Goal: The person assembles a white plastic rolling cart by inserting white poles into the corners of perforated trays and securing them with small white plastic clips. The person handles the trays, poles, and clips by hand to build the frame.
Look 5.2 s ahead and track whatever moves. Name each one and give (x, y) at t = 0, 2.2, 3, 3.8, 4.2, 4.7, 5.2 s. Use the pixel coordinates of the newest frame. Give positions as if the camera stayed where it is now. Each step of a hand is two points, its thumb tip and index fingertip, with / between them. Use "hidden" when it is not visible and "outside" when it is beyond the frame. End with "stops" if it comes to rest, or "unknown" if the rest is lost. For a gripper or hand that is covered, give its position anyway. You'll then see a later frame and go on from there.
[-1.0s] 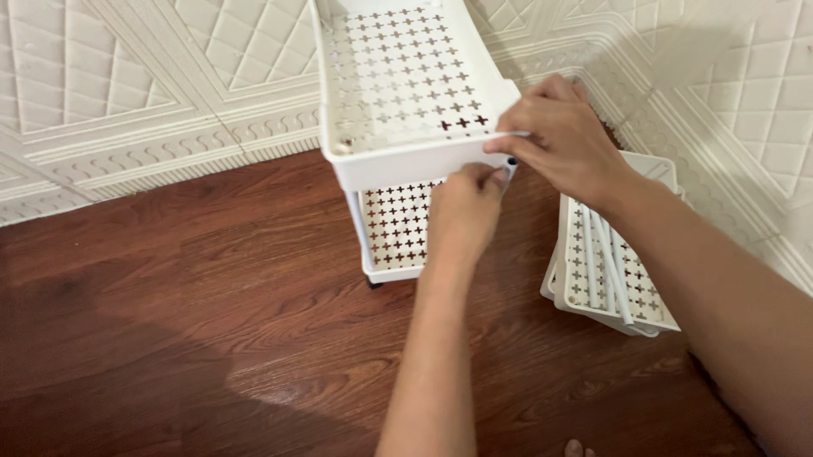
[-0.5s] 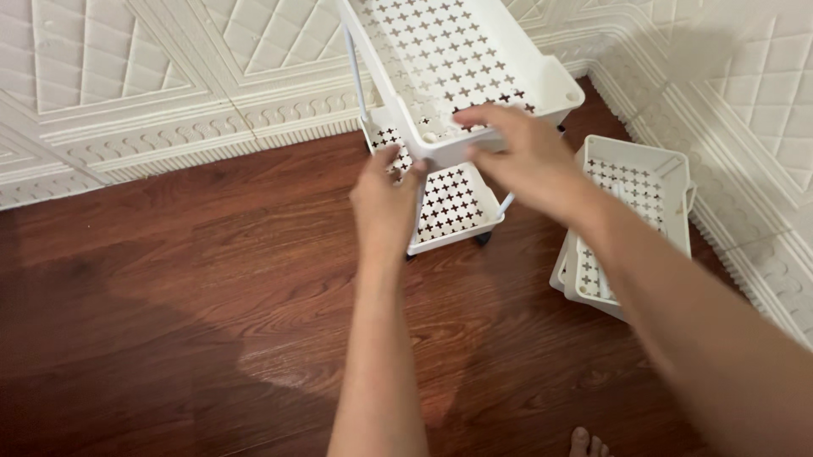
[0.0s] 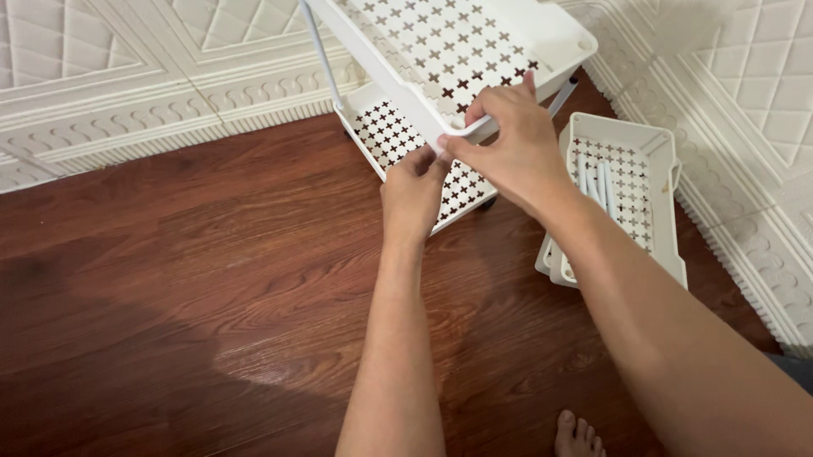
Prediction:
white perforated tray: (445, 53) outside hidden (486, 61) (541, 76) (644, 159) (570, 211)
white wheeled cart base: (400, 146) (431, 236) (450, 156) (447, 189) stops
white pole: hidden hidden (489, 112) (412, 203) (385, 235) stops
left hand: (448, 153)/(437, 154) (561, 36)/(570, 71) (499, 99)/(503, 115) (448, 94)/(401, 95) (548, 102)/(488, 68) (638, 186)/(590, 128) (545, 245)/(534, 214)
right hand: (442, 146)/(475, 131) outside unknown

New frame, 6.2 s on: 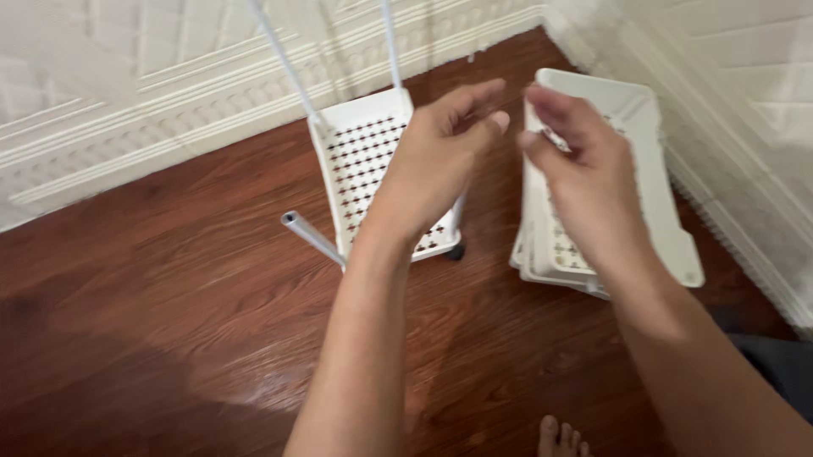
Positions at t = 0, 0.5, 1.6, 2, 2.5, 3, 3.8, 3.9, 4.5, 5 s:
white wheeled cart base: (375, 171) (375, 171) (306, 171) (313, 180) (317, 177) (321, 178) (315, 176) (311, 181) (301, 189) (305, 183)
white pole: (457, 213) (457, 213) (360, 168) (369, 192) (385, 184) (387, 183) (375, 213) (374, 200) (377, 188) (359, 188)
left hand: (495, 124)/(488, 88) (397, 196)/(394, 156) (358, 231)/(353, 216) (360, 252)/(358, 235) (364, 256)/(364, 240) (370, 252)/(367, 241) (363, 256)/(365, 246) (365, 256)/(365, 249) (366, 257)/(365, 243) (373, 250)/(366, 246)
right hand: (529, 146)/(533, 102) (409, 183)/(399, 139) (321, 206)/(322, 208) (317, 202)/(317, 226) (336, 194)/(328, 221) (332, 202)/(340, 233) (315, 226)/(340, 249) (317, 224)/(342, 245) (318, 177)/(330, 218) (298, 202)/(328, 223)

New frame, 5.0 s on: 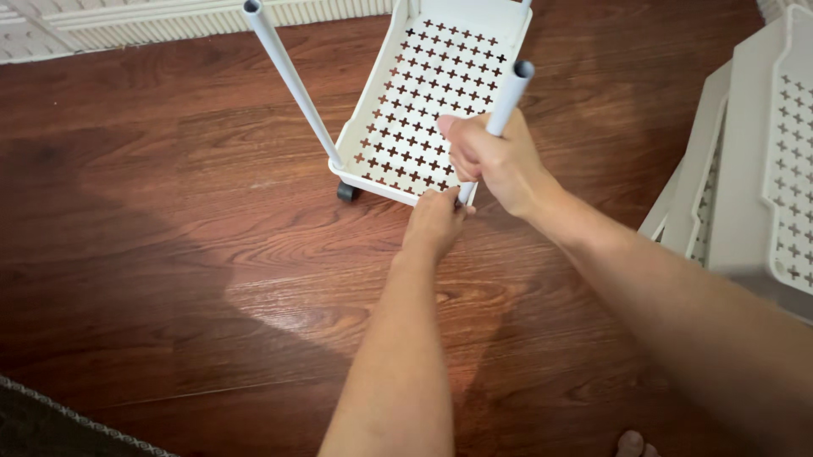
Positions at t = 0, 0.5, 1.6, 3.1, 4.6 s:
white wheeled cart base: (434, 102) (437, 90) (437, 103) (482, 94) (461, 72)
white pole: (295, 84) (295, 84) (295, 84) (431, 119) (537, 114)
white pole: (497, 127) (504, 129) (486, 154) (654, 95) (530, 211)
left hand: (472, 207)/(461, 200) (459, 203)/(462, 193) (462, 214)/(461, 199) (435, 188)/(412, 174) (494, 198)/(483, 192)
right hand: (448, 123)/(483, 163) (477, 102)/(462, 141) (447, 159)/(450, 183) (563, 145)/(602, 145) (509, 82)/(518, 146)

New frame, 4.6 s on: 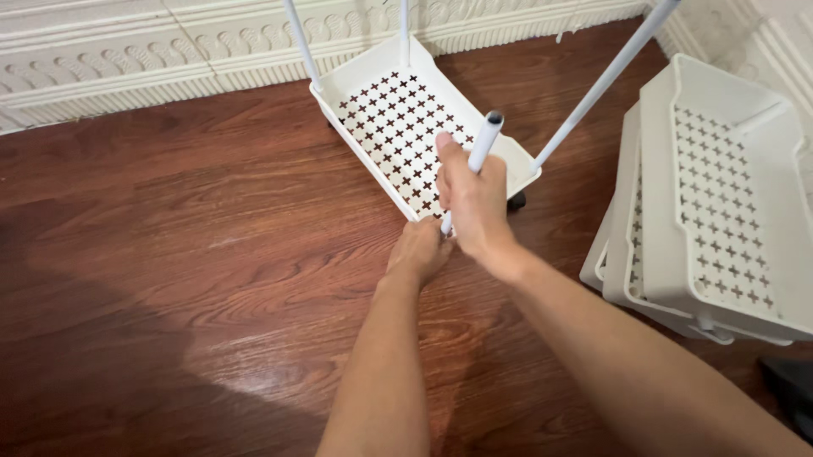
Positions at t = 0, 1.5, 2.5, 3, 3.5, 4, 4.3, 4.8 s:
white wheeled cart base: (409, 133) (374, 119) (401, 139) (402, 157) (401, 164) (403, 163) (401, 159) (396, 123)
white pole: (470, 171) (543, 192) (532, 226) (530, 219) (532, 218) (493, 204) (541, 189) (530, 196)
left hand: (454, 241)/(444, 236) (415, 223)/(406, 162) (438, 236)/(443, 172) (433, 233)/(444, 186) (430, 227)/(445, 165) (433, 230)/(445, 164) (431, 225)/(443, 160) (445, 221)/(443, 163)
right hand: (447, 144)/(462, 197) (482, 232)/(506, 251) (436, 223)/(440, 218) (445, 217)/(445, 214) (445, 217)/(451, 214) (450, 226)/(456, 222) (448, 194)/(455, 195) (450, 222)/(454, 216)

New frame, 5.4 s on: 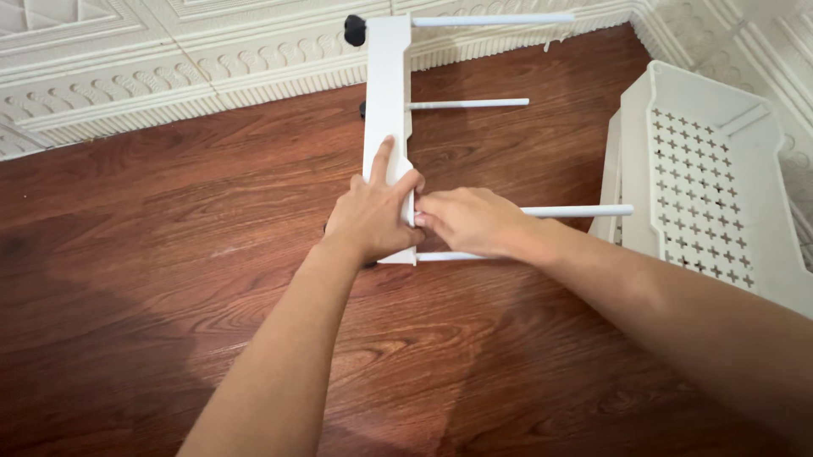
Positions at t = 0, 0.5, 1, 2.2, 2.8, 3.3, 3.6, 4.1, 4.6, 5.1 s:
white wheeled cart base: (387, 127) (387, 125) (390, 125) (392, 124) (367, 131) (360, 147) (365, 167) (363, 183) (389, 171) (389, 171)
white pole: (527, 212) (530, 213) (526, 214) (536, 209) (581, 192) (468, 164) (502, 257) (460, 280) (584, 268) outside
left hand: (418, 237)/(420, 190) (417, 239)/(418, 191) (414, 245)/(420, 191) (418, 242)/(426, 192) (393, 238)/(401, 187) (397, 215)/(383, 173) (375, 239)/(355, 187) (346, 270)/(320, 225) (305, 139)/(302, 113) outside
right hand: (424, 218)/(427, 218) (426, 221)/(428, 217) (422, 217)/(429, 228) (438, 221)/(435, 212) (483, 193)/(487, 189) (479, 160)/(469, 130) (478, 176)/(472, 144) (425, 201)/(417, 184) (498, 127)/(474, 109) outside

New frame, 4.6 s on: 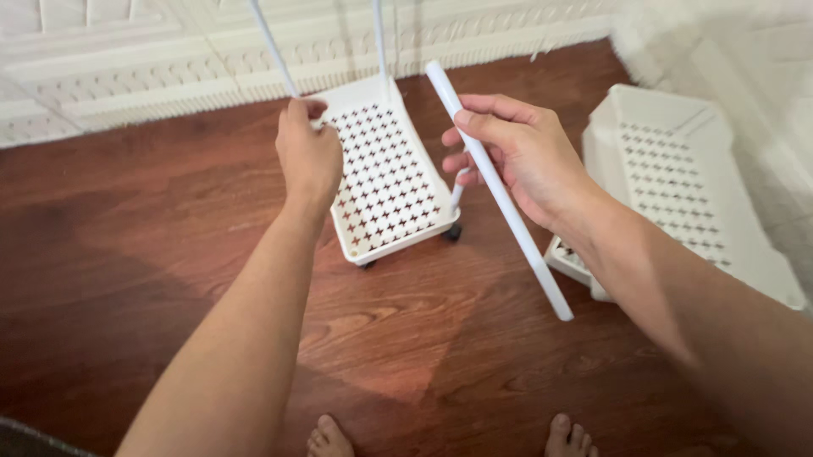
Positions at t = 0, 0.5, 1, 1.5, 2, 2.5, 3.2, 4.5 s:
white wheeled cart base: (381, 171) (381, 171) (381, 171) (381, 171) (381, 171) (381, 171) (364, 170) (386, 156)
white pole: (499, 190) outside (794, 173) (706, 194) (684, 200) (684, 200) (684, 200) hidden
white pole: (461, 184) (461, 184) (461, 184) (461, 184) (461, 184) (461, 184) (433, 143) (417, 121)
left hand: (322, 132)/(321, 111) outside (715, 175)/(702, 162) (652, 199)/(648, 177) (621, 183)/(620, 164) (527, 166)/(548, 144) (454, 227)/(444, 202) (446, 223)/(452, 210)
right hand: (467, 117)/(454, 105) outside (728, 108)/(735, 105) (665, 188)/(664, 181) (659, 204)/(659, 191) (522, 183)/(512, 170) (433, 175)/(432, 182) (429, 154)/(447, 183)

